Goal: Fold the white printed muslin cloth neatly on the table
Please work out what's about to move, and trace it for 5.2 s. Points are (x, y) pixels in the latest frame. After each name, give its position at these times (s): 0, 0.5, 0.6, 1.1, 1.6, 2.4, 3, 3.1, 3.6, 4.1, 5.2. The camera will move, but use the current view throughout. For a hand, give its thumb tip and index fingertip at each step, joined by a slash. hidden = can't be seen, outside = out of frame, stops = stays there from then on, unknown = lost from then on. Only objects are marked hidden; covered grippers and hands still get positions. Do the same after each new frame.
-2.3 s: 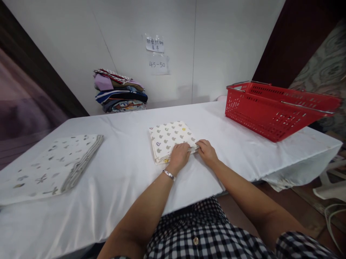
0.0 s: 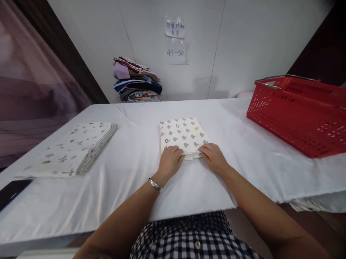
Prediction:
white mushroom-print muslin cloth: (183, 137) (182, 137) (182, 137) (182, 137) (181, 136) (181, 137) (183, 137) (182, 137) (182, 139) (185, 139) (190, 139)
left hand: (183, 155)/(183, 154) (182, 155)/(185, 154) (182, 155)/(185, 154) (183, 152)/(183, 156) (183, 152)/(181, 157) (184, 156)/(185, 149) (182, 159)/(184, 154) (176, 153)/(179, 157) (178, 146)/(176, 139) (177, 146)/(174, 138) (161, 142)/(159, 133)
right hand: (203, 153)/(197, 151) (201, 154)/(195, 150) (198, 155)/(193, 150) (195, 151)/(191, 152) (196, 152)/(193, 155) (195, 155)/(190, 157) (182, 153)/(180, 144) (182, 155)/(180, 145) (188, 134)/(187, 128) (195, 134)/(195, 128) (183, 163)/(183, 148)

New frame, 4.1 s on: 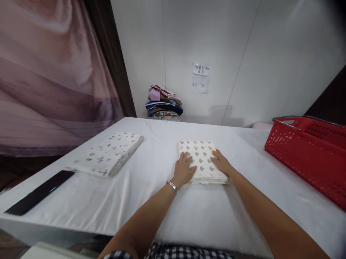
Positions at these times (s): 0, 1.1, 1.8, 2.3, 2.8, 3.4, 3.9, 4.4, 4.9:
white mushroom-print muslin cloth: (202, 161) (208, 162) (208, 163) (207, 165) (206, 167) (204, 169) (205, 169) (194, 159) (194, 160)
left hand: (195, 166)/(192, 158) (180, 160)/(179, 151) (178, 160)/(184, 156) (190, 160)/(193, 154) (200, 160)/(196, 153) (201, 158)/(198, 150) (197, 152)/(189, 147) (181, 150)/(172, 148) (188, 148)/(184, 142)
right hand: (211, 158)/(212, 152) (199, 185)/(200, 169) (205, 190)/(200, 173) (206, 193)/(199, 176) (206, 175)/(205, 162) (212, 161)/(215, 153) (226, 162)/(232, 156) (207, 149)/(210, 141) (193, 153)/(194, 146)

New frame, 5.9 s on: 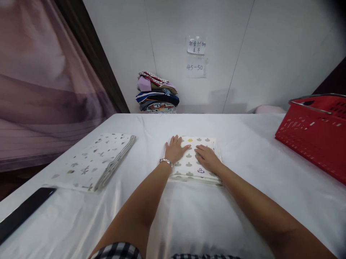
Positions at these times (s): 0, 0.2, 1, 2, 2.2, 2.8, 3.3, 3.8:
left hand: (189, 146)/(182, 138) (189, 146)/(182, 138) (177, 162)/(167, 154) (184, 176)/(186, 173) (184, 177)/(187, 175) (184, 178)/(187, 176) (185, 179)/(187, 174) (183, 181)/(184, 170)
right hand: (197, 156)/(193, 151) (196, 156)/(192, 152) (219, 169)/(222, 157) (212, 178)/(206, 178) (213, 181)/(206, 179) (212, 180)/(206, 179) (212, 180)/(206, 178) (210, 184)/(205, 171)

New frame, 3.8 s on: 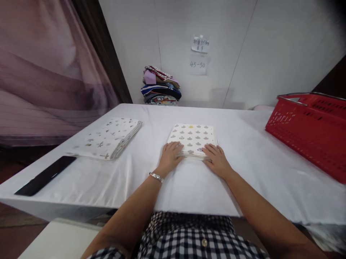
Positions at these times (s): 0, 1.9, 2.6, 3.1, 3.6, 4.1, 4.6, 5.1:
white mushroom-print muslin cloth: (193, 140) (191, 142) (192, 142) (195, 135) (199, 154) (196, 146) (197, 148) (191, 141)
left hand: (183, 156)/(184, 147) (173, 140)/(173, 139) (176, 146)/(177, 141) (173, 141)/(173, 130) (179, 126)/(178, 127) (189, 120)/(184, 118) (181, 136)/(175, 128) (200, 135)/(198, 130)
right hand: (205, 159)/(201, 149) (201, 160)/(197, 145) (217, 155)/(211, 141) (223, 140)/(216, 126) (220, 129)/(219, 117) (214, 130)/(217, 127) (216, 133)/(217, 130) (212, 144)/(217, 140)

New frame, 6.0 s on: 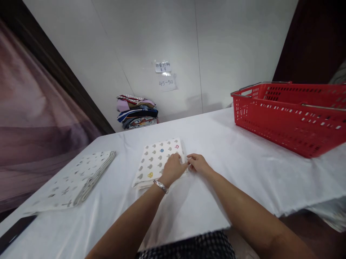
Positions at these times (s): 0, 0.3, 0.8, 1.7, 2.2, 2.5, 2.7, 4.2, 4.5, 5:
white mushroom-print muslin cloth: (161, 163) (161, 162) (160, 165) (156, 167) (159, 165) (159, 165) (160, 166) (183, 158) (178, 158) (179, 157)
left hand: (186, 162)/(181, 158) (175, 160)/(171, 154) (139, 175)/(142, 166) (135, 188)/(137, 185) (144, 179)/(143, 178) (144, 179)/(144, 178) (144, 180)/(143, 179) (142, 174)/(145, 172) (154, 152)/(155, 156) (156, 152)/(155, 158)
right hand: (188, 160)/(186, 158) (189, 159)/(186, 157) (183, 169)/(180, 164) (182, 177)/(179, 177) (163, 180)/(164, 167) (150, 155)/(154, 147) (144, 147)/(149, 138) (194, 148)/(201, 155) (193, 141)/(197, 139) (195, 142)/(197, 140)

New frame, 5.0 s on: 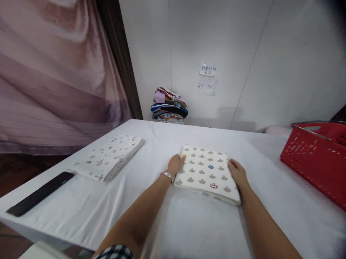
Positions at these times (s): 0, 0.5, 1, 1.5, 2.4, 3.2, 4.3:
left hand: (184, 157)/(181, 161) (188, 151)/(184, 153) (186, 150)/(182, 153) (186, 151)/(184, 154) (187, 151)/(185, 156) (181, 157)/(182, 163) (184, 171)/(179, 175)
right hand: (229, 163)/(229, 160) (226, 162)/(228, 157) (226, 162)/(228, 156) (225, 162)/(228, 155) (225, 163)/(229, 156) (225, 162)/(228, 156) (188, 187)/(182, 185)

